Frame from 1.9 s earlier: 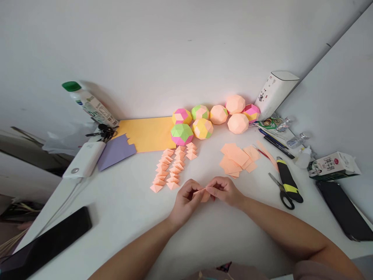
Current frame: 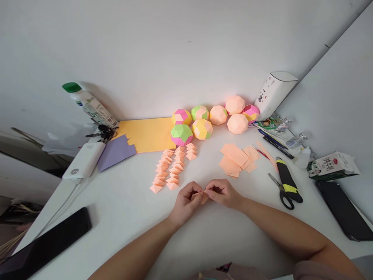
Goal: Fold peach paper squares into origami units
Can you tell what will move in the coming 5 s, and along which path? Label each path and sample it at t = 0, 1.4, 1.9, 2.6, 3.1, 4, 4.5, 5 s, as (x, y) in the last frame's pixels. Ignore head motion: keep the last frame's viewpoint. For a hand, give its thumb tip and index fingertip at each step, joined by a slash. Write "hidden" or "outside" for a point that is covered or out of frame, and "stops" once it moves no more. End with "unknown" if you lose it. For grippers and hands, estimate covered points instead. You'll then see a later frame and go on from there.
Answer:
left hand: (203, 192)/(200, 197) (194, 183)/(197, 188) (203, 192)/(203, 184) (198, 189)/(203, 188) (202, 193)/(207, 183) (203, 191)/(207, 183) (201, 194)/(207, 187) (202, 192)/(207, 183)
right hand: (207, 192)/(208, 197) (209, 185)/(209, 186) (209, 188)/(205, 181) (205, 195)/(213, 198) (207, 192)/(212, 195) stops

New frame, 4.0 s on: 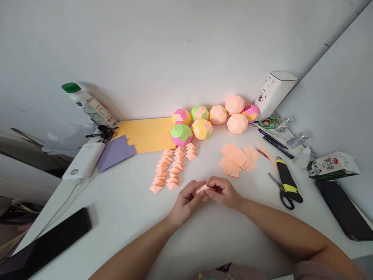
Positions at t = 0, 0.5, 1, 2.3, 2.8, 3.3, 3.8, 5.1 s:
left hand: (202, 191)/(207, 183) (201, 194)/(207, 187) (202, 192)/(207, 183) (203, 191)/(209, 193) (204, 192)/(209, 194) (203, 192)/(208, 196) (203, 190)/(207, 193) (203, 188)/(202, 191)
right hand: (206, 191)/(212, 193) (206, 192)/(214, 194) (207, 191)/(213, 195) (207, 191)/(210, 191) (206, 190)/(208, 191) (206, 191)/(209, 193) (208, 185)/(207, 190) (207, 190)/(204, 191)

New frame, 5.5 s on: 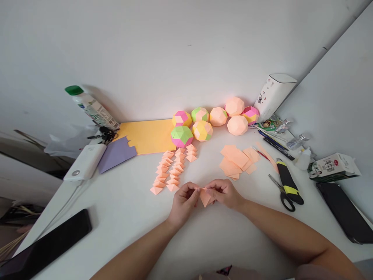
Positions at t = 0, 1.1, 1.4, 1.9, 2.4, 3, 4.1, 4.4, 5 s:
left hand: (201, 188)/(199, 192) (196, 188)/(195, 191) (203, 192)/(202, 197) (201, 193)/(198, 198) (199, 191)/(198, 196) (198, 189)/(197, 194) (195, 184)/(195, 178) (197, 186)/(198, 183) (202, 191)/(202, 183)
right hand: (207, 190)/(205, 193) (208, 189)/(208, 193) (208, 194)/(208, 196) (212, 194)/(213, 195) (208, 191)/(212, 191) (209, 193)/(214, 193) (209, 189)/(210, 192) (208, 190)/(207, 188) (207, 191)/(204, 189)

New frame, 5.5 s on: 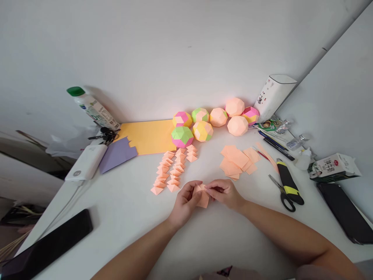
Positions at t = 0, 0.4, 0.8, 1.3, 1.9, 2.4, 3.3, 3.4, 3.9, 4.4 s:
left hand: (202, 191)/(202, 184) (203, 191)/(202, 183) (203, 192)/(202, 184) (203, 191)/(201, 184) (204, 191)/(206, 189) (203, 191)/(205, 192) (203, 193)/(205, 195) (203, 192)/(205, 195) (204, 193)/(199, 200) (203, 192)/(199, 199)
right hand: (207, 191)/(205, 192) (207, 191)/(204, 191) (206, 191)/(204, 190) (207, 190)/(202, 190) (207, 192)/(201, 191) (206, 192)/(203, 192) (207, 193)/(208, 197) (207, 193)/(207, 196) (208, 194)/(210, 198) (208, 195)/(213, 198)

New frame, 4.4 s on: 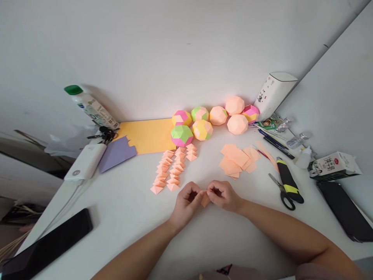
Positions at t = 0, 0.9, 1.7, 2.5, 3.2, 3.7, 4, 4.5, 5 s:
peach origami paper: (205, 198) (205, 200) (204, 188) (205, 192) stops
left hand: (203, 191)/(199, 198) (203, 190)/(200, 197) (199, 187)/(198, 196) (204, 193)/(204, 186) stops
right hand: (208, 194)/(212, 197) (208, 193)/(212, 198) (208, 187)/(207, 182) (209, 188)/(205, 180) (208, 189)/(204, 186) stops

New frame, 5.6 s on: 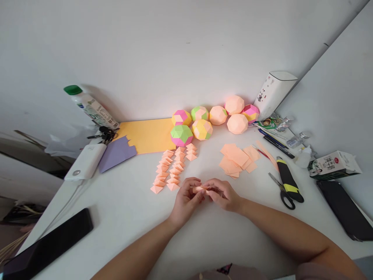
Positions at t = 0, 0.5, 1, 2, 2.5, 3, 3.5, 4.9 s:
left hand: (203, 190)/(201, 187) (204, 189)/(204, 191) (203, 190)/(204, 194) (203, 191)/(197, 200) (200, 188)/(204, 197) (197, 185)/(199, 196) stops
right hand: (208, 193)/(203, 190) (206, 191)/(205, 193) (206, 191)/(207, 194) (209, 191)/(213, 195) (209, 193)/(205, 195) (207, 194)/(204, 190) (211, 189)/(207, 191) (208, 196)/(201, 197)

